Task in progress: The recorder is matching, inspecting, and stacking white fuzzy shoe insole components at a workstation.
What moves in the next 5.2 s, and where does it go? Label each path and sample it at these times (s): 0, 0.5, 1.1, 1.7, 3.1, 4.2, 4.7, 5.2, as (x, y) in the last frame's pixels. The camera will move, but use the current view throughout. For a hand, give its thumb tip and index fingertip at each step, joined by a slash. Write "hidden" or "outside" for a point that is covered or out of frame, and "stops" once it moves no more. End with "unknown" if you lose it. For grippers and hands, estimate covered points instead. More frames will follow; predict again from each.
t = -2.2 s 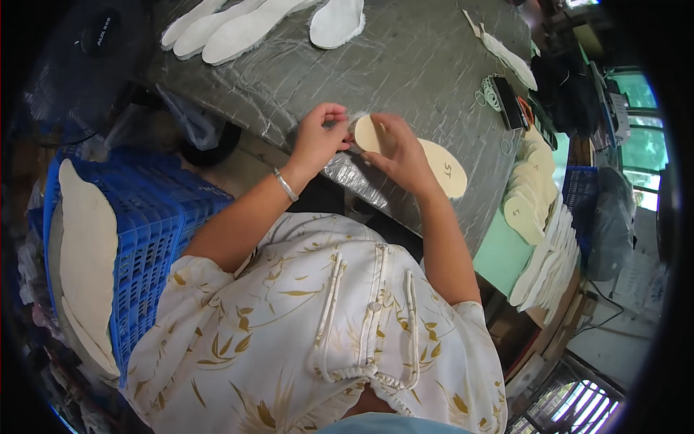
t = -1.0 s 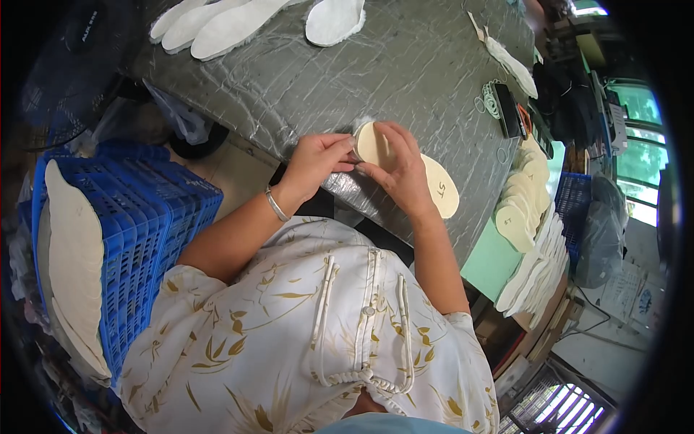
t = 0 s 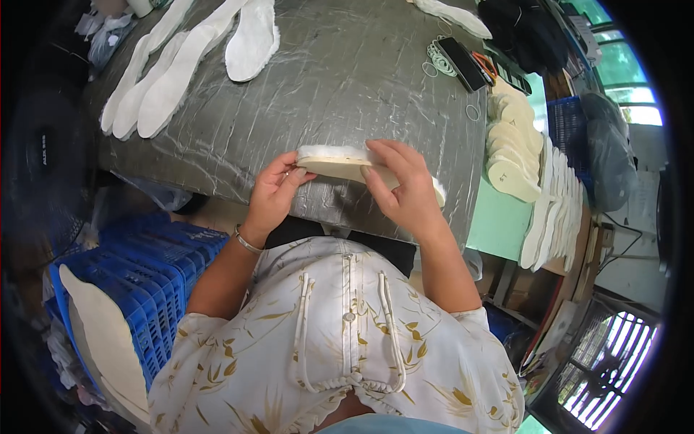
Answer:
cream insole with white fuzzy lining: (367, 169) (380, 153) (368, 136) (377, 162) (391, 147) (392, 141) (389, 138) (366, 106)
left hand: (302, 170)/(310, 153) (326, 150)/(319, 129) (355, 143)/(364, 127) (365, 153)/(379, 141) (389, 88)/(386, 97) (400, 76)/(383, 93) (411, 70)/(393, 85) (333, 5)/(350, 26)
right hand: (371, 174)/(375, 145) (342, 169)/(355, 112) (436, 98)/(423, 68) (436, 118)/(443, 109) (411, 125)/(410, 101) (430, 103)/(451, 47) (431, 119)/(434, 106) (399, 196)/(395, 185)

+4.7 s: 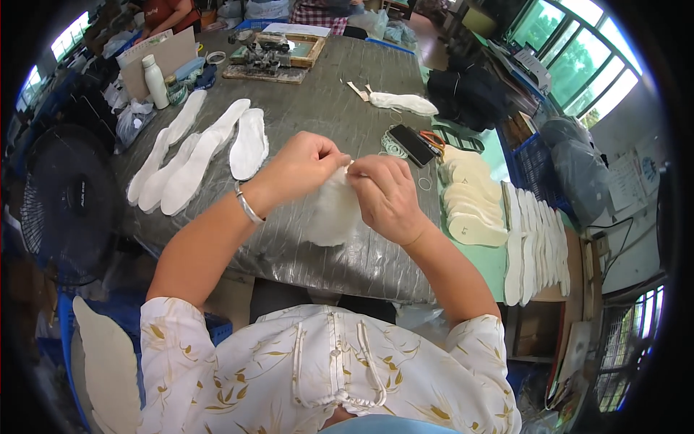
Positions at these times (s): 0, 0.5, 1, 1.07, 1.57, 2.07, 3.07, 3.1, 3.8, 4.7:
cream insole with white fuzzy lining: (336, 208) (320, 191) (335, 203) (337, 202) (330, 207) (296, 223) (351, 216) (352, 217) (362, 206) (342, 211)
left hand: (345, 163)/(338, 175) (298, 124)/(310, 137) (288, 168)/(361, 155) (304, 175)/(361, 163) (302, 121)/(337, 134) (256, 113)/(292, 124) (339, 145)/(389, 188) (337, 146)/(388, 188) (356, 211)/(361, 157) (303, 176)/(301, 164)
right hand: (359, 191)/(357, 181) (347, 245)/(340, 236) (362, 210)/(357, 202) (367, 204)/(361, 194) (369, 230)/(356, 228) (365, 306)/(354, 300) (390, 194)/(391, 183) (388, 192)/(390, 181) (379, 187)/(381, 179) (373, 242)/(377, 229)

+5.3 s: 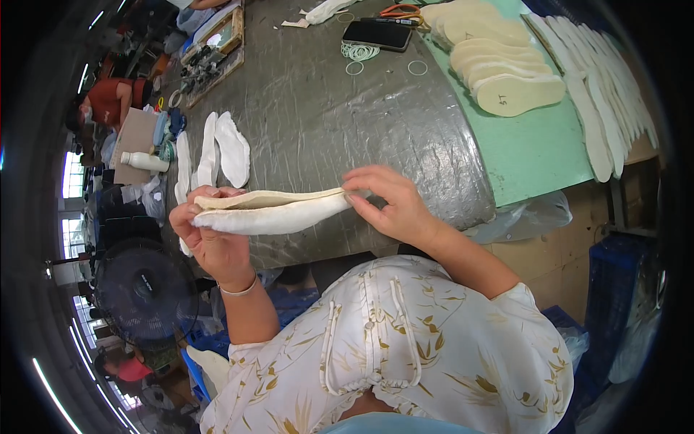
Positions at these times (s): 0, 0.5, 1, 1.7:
left hand: (206, 227)/(198, 207) (205, 231)/(192, 213) (229, 222)/(218, 205) (226, 210)/(215, 196)
right hand: (356, 199)/(351, 188) (340, 207)/(329, 196) (313, 200)/(305, 194) (318, 203)/(304, 197)

